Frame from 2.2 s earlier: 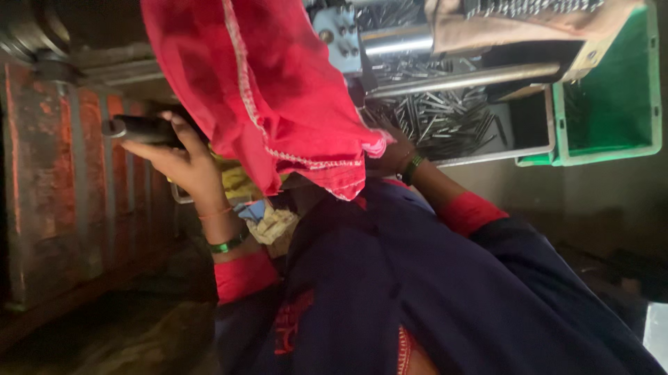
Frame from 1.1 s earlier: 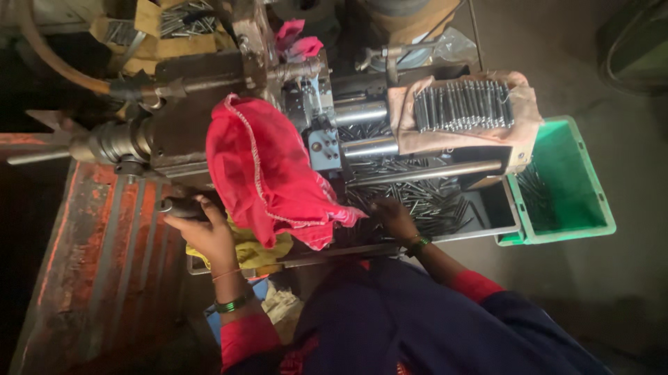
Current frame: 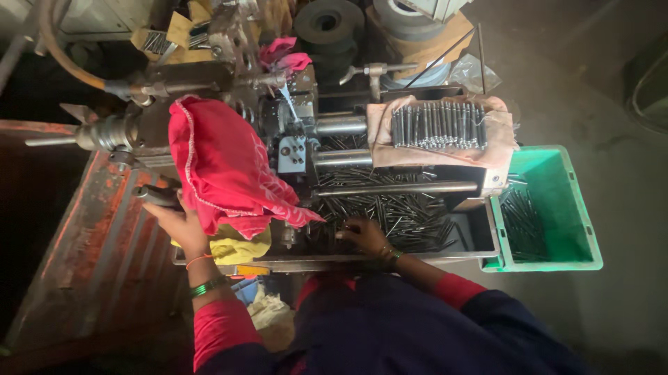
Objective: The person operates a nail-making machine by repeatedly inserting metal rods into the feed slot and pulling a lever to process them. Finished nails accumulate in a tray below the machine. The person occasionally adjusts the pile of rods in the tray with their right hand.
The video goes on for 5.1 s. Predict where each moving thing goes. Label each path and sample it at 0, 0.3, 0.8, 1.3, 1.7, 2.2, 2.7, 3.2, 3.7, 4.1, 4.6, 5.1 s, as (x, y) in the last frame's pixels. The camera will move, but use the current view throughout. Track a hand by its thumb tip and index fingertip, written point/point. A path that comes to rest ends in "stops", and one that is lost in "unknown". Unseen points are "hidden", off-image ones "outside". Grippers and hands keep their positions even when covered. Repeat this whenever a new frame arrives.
machine lever with black handle: (158, 196) (158, 196) (158, 196) (160, 194) (160, 195) (161, 195) (165, 195) (170, 196) stops
thin steel rod: (349, 227) (348, 226) (348, 227) (351, 226) (351, 225) (351, 225) (352, 226) (340, 193) (331, 115) (334, 118) (330, 120) hidden
left hand: (180, 184)/(145, 181) (181, 181)/(148, 180) (181, 185)/(148, 181) (181, 186)/(153, 182) (182, 186)/(155, 183) (183, 186)/(157, 184) (186, 187)/(157, 184) (190, 188)/(167, 190) (194, 189)/(173, 192) stops
right hand: (330, 233)/(339, 230) (330, 232)/(342, 230) (331, 231)/(348, 233) (334, 229)/(350, 231) (335, 229)/(349, 229) (335, 229)/(350, 230) (337, 230)/(351, 231) (346, 197)/(359, 201) (338, 120)/(332, 119) (341, 125)/(335, 121) (335, 124)/(333, 128) (308, 116)/(317, 117)

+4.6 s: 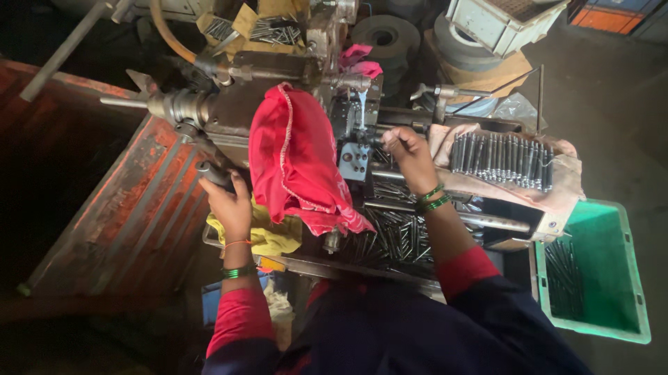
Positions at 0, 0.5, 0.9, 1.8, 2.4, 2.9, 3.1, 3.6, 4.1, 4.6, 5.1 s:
thin steel rod: (382, 131) hidden hidden hidden (398, 128) (370, 127) (363, 129) (358, 127) stops
left hand: (236, 173)/(216, 172) (236, 172)/(216, 172) (235, 171)/(214, 171) (234, 170)/(216, 173) (232, 170)/(212, 169) (233, 170)/(211, 170) (234, 170)/(213, 172) (234, 170)/(213, 171) (232, 171)/(211, 171) (230, 170)/(204, 165) (230, 170)/(205, 164)
right hand: (386, 136)/(383, 140) (362, 123)/(369, 127) (356, 126)/(366, 131) (358, 130)/(361, 129) (402, 126)/(404, 129) (391, 119)/(382, 117) (383, 124)/(375, 121) (378, 132)/(364, 115) (378, 153)/(365, 129) (372, 155)/(365, 128) (371, 155)/(364, 127)

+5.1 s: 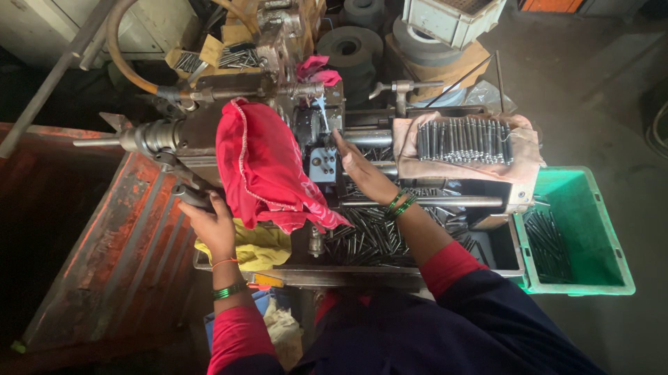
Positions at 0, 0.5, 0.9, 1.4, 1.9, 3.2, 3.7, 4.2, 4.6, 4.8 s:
left hand: (214, 192)/(189, 190) (212, 193)/(184, 187) (210, 190)/(185, 188) (208, 188)/(177, 185) (212, 186)/(178, 182) (212, 186)/(174, 181) (213, 186)/(169, 184) (213, 184)/(173, 181) (211, 189)/(173, 187) (212, 193)/(185, 190)
right hand: (345, 156)/(336, 131) (345, 157)/(335, 131) (380, 147)/(375, 127) (524, 143)/(528, 134) (519, 127)/(523, 120) (505, 121)/(515, 122) (526, 124)/(532, 124) (537, 118)/(543, 116) (525, 119)/(528, 119) (524, 121)/(526, 122)

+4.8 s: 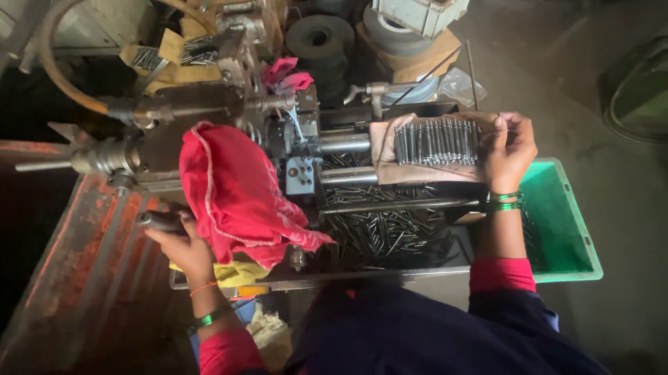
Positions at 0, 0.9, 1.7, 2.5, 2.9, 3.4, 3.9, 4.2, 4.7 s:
machine lever with black handle: (162, 221) (171, 223) (177, 220) (180, 218) (179, 219) (181, 218) (182, 221) stops
thin steel rod: (493, 125) (495, 126) (498, 124) (500, 123) (500, 125) (503, 123) (403, 137) (343, 144) hidden
left hand: (184, 210)/(154, 209) (186, 212)/(189, 214) (192, 205)/(199, 211) (197, 204)/(201, 216) (195, 205)/(202, 214) (198, 204)/(202, 218) (199, 207)/(201, 219) stops
right hand: (499, 119)/(501, 119) (502, 120)/(504, 123) (503, 118)/(505, 121) (506, 115)/(510, 118) (506, 117)/(509, 119) (509, 115)/(509, 116) (447, 130)/(450, 128) (351, 146)/(353, 144) (322, 139)/(332, 142)

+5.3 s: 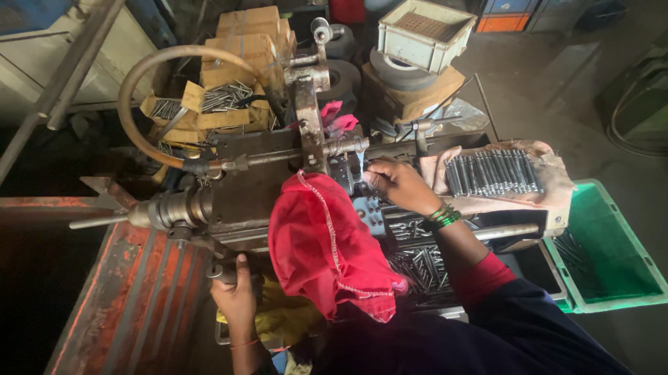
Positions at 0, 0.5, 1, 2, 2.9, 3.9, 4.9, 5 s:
thin steel rod: hidden hidden hidden hidden (390, 178) (364, 182) stops
right hand: (365, 178)/(369, 176) (364, 181)/(369, 180) (361, 181)/(365, 181) (359, 185)/(359, 181) (399, 174)/(397, 176) (384, 186)/(371, 180) (392, 205)/(370, 182) (392, 205)/(370, 183)

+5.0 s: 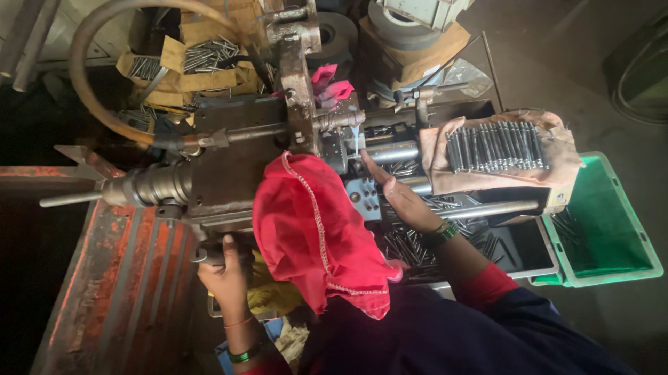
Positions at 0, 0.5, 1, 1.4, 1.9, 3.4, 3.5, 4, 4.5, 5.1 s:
left hand: (227, 237)/(233, 242) (227, 237)/(235, 241) (225, 237)/(233, 242) (227, 237)/(236, 245) (226, 238)/(231, 245) (225, 239)/(230, 243) (224, 240)/(228, 243) (219, 242)/(224, 246) (221, 240)/(223, 242) (218, 237)/(219, 238)
right hand: (388, 181)/(365, 157) (387, 183)/(366, 158) (382, 185)/(363, 157) (383, 185)/(364, 157) (383, 184)/(364, 157) (386, 182)/(365, 155) (386, 181)/(369, 155) (487, 138)/(503, 124) (522, 124)/(534, 120) (524, 121)/(536, 122)

